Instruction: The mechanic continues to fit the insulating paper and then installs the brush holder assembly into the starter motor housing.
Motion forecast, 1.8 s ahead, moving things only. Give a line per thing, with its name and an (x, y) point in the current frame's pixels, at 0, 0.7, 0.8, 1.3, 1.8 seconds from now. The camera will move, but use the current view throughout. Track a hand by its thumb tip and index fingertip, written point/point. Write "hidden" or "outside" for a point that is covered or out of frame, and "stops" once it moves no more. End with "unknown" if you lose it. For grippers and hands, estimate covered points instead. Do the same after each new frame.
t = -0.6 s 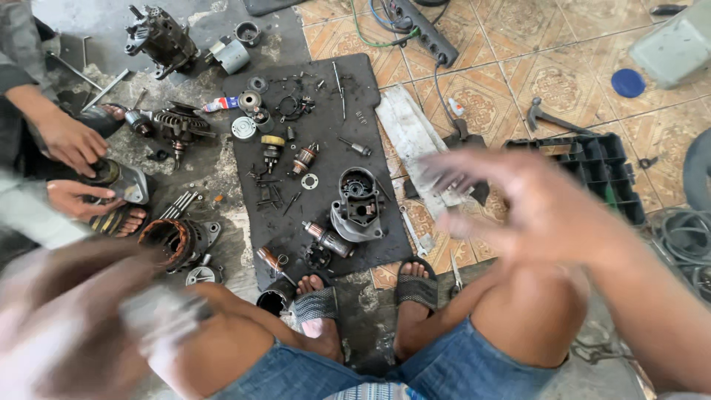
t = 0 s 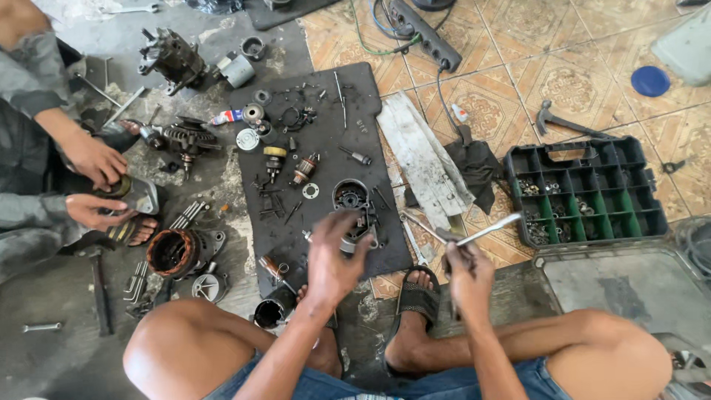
Y-shaped metal socket wrench: (455, 246) (418, 231) (424, 232) (462, 250) (460, 253)
left hand: (377, 239)/(361, 212) (360, 235)/(348, 206) (358, 234)/(348, 206) (363, 232)/(357, 212) (364, 232)/(360, 214)
right hand: (450, 241)/(445, 238) (428, 229)/(421, 229) (433, 233)/(426, 233) (445, 246)/(466, 237) (403, 238)/(418, 227)

